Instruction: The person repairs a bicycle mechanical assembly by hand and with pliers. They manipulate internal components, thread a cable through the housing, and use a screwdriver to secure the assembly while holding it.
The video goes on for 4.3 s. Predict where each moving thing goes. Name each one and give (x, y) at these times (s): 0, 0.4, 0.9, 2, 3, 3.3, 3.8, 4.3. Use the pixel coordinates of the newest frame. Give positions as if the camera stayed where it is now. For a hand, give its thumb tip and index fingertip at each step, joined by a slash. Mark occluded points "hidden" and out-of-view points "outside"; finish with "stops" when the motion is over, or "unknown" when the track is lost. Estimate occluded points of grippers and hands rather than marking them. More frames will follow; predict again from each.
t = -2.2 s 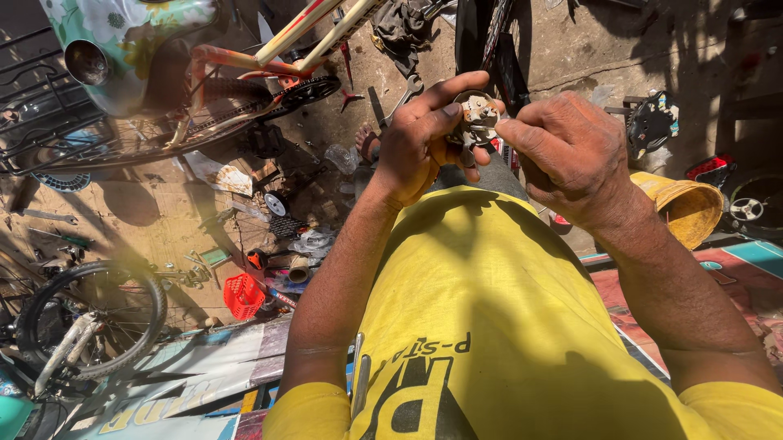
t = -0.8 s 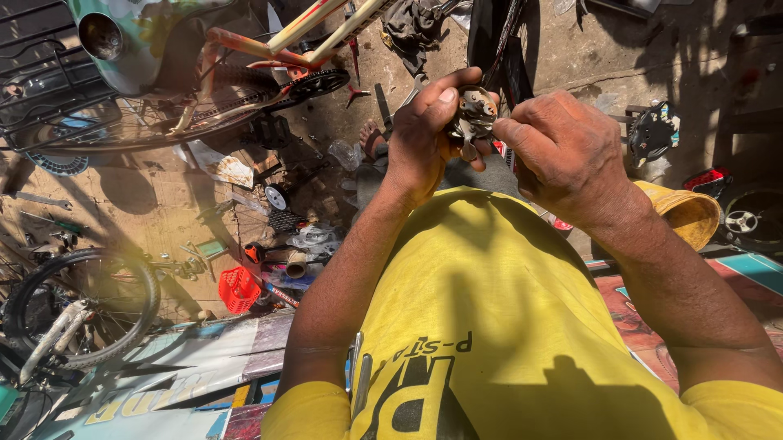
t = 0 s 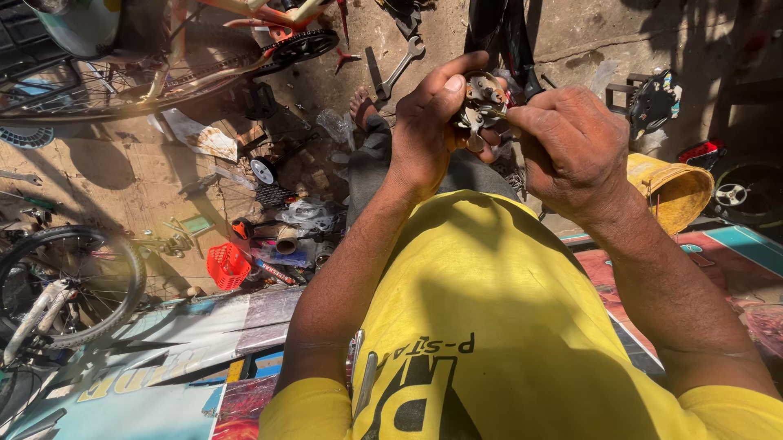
round metal bicycle bell mechanism: (482, 101) (481, 124) (391, 149) (3, 400) outside (14, 206) (138, 199) (200, 225)
small silver wrench: hidden hidden hidden (171, 285) outside (17, 221) (131, 217) (182, 237)
left hand: (452, 81)/(480, 57) (451, 108)/(476, 82) (362, 143)/(382, 120) outside outside outside/(11, 182) (123, 193)/(146, 180) (198, 217)/(217, 212)
right hand: (526, 129)/(520, 116) (521, 148)/(514, 136) (422, 192)/(408, 174) (193, 294)/(168, 273) outside (28, 230)/(25, 216) (130, 229)/(143, 219) (180, 242)/(192, 235)

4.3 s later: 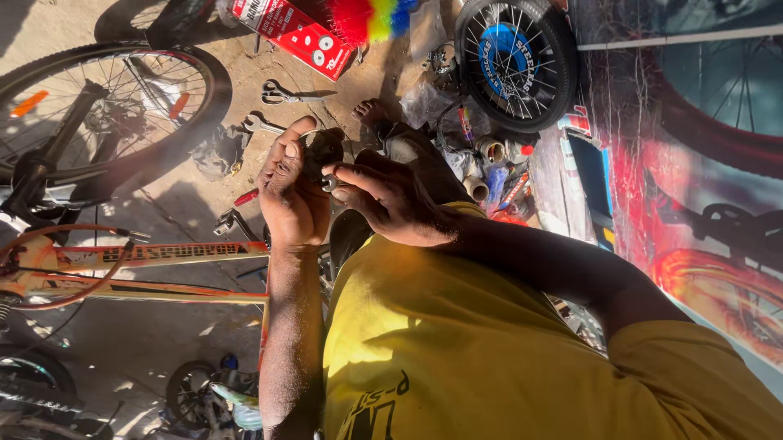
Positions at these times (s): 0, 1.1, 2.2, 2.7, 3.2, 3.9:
round metal bicycle bell mechanism: (321, 152) (368, 51) outside outside outside outside
small silver wrench: (329, 183) (367, 96) outside outside outside outside
left hand: (288, 144)/(308, 119) (363, 60)/(367, 15) outside outside outside outside
right hand: (341, 191)/(330, 168) (376, 113)/(372, 80) outside outside outside outside

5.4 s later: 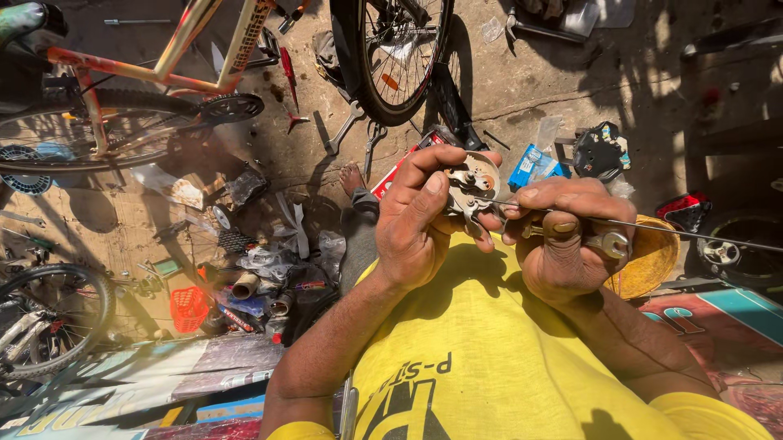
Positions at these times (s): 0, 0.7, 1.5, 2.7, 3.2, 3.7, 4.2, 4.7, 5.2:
round metal bicycle bell mechanism: (472, 183) (318, 207) (109, 193) outside outside outside outside outside (25, 154)
long thin metal spoke: (642, 226) (454, 228) (159, 168) outside outside outside outside (0, 152) (29, 244)
left hand: (435, 178)/(459, 153) (285, 207)/(299, 184) (77, 192)/(91, 169) outside outside outside outside/(13, 182) outside/(31, 167) (10, 122)/(56, 137)
right hand: (560, 223)/(559, 202) (362, 221)/(362, 204) (132, 188)/(138, 168) outside outside outside outside (5, 180)/outside (54, 184)/(9, 161)

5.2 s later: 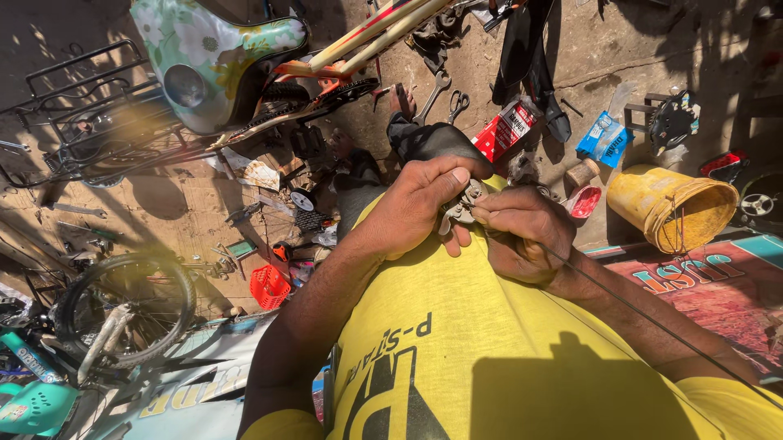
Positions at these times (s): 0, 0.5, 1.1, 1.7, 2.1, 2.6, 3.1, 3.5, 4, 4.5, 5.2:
round metal bicycle bell mechanism: (465, 202) (471, 204) (468, 196) (466, 204) (467, 207) (471, 206) (469, 204) (468, 201) (473, 203) (466, 206) (458, 183)
long thin metal spoke: (630, 308) (579, 339) (636, 180) (631, 187) (641, 207) (639, 181) (630, 230) (609, 249) (637, 220) (630, 228) (619, 206)
left hand: (463, 171)/(488, 180) (467, 168)/(494, 183) (463, 166)/(494, 170) (463, 170)/(494, 177) (461, 173)/(493, 180) (460, 170)/(498, 179) (462, 173)/(493, 179) (458, 168)/(486, 172) (460, 169)/(494, 175) (458, 165)/(494, 186) (443, 156)/(469, 148)
right hand: (479, 227)/(494, 216) (481, 237)/(489, 234) (486, 206)/(496, 195) (492, 219)/(499, 210) (491, 218)/(504, 211) (496, 209)/(513, 204) (496, 218)/(500, 220) (486, 218)/(491, 215) (490, 217)/(503, 212) (492, 226)/(493, 210) (466, 180)/(484, 177)

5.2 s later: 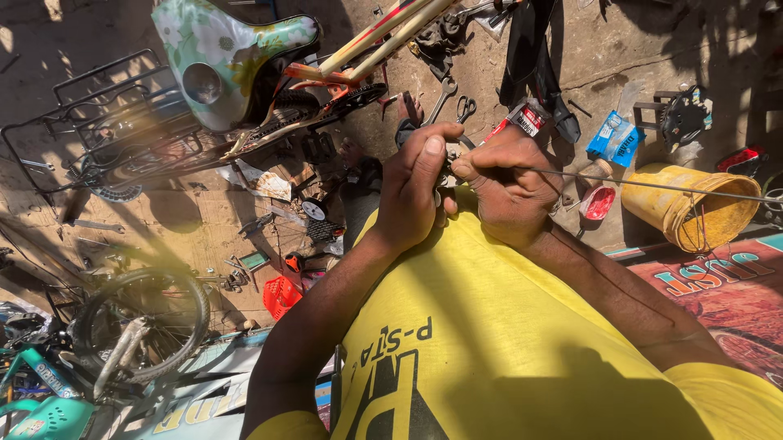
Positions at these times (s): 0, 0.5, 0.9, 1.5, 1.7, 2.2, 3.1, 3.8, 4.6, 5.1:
round metal bicycle bell mechanism: (450, 167) (452, 179) (461, 171) (476, 190) (471, 201) (463, 147) (417, 137) (418, 144) (428, 156) (428, 161)
long thin metal spoke: (612, 180) (616, 125) (622, 160) (639, 166) (645, 162) (592, 201) (516, 214) (604, 141) (588, 91) (581, 75)
left hand: (433, 141)/(460, 133) (425, 134)/(474, 151) (467, 221)/(483, 132) (482, 221)/(497, 146) (462, 177)/(489, 141) (429, 145)/(449, 111) (369, 118)/(409, 88) (372, 111)/(426, 91) (383, 116)/(446, 115) (378, 117)/(448, 120)
right hand: (458, 164)/(476, 159) (474, 177)/(471, 162) (483, 175)/(491, 167) (521, 186)/(533, 174) (524, 141)/(513, 120) (477, 118)/(464, 112) (421, 163)/(444, 125) (500, 130)/(480, 99) (472, 135)/(456, 140) (467, 138)/(457, 137)

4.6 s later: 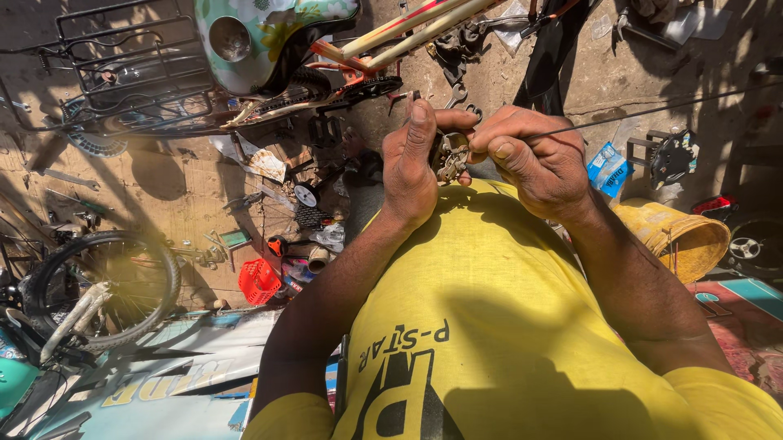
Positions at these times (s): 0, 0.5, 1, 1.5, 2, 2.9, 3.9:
round metal bicycle bell mechanism: (449, 156) (448, 162) (449, 161) (451, 167) (452, 185) stops
long thin metal spoke: (618, 119) (613, 103) (606, 91) (608, 91) (606, 102) (610, 126) (617, 137)
left hand: (415, 109)/(472, 121) (410, 109)/(473, 126) (413, 105)/(473, 127) (420, 111)/(473, 131) (435, 121)/(480, 153) (434, 130)/(474, 154) (423, 119)/(471, 150)
right hand: (498, 143)/(480, 146) (492, 146)/(480, 143) (498, 134)/(480, 139) (492, 139)/(477, 143) (479, 169)/(473, 166) (473, 176)/(473, 172) (495, 168)/(494, 169)

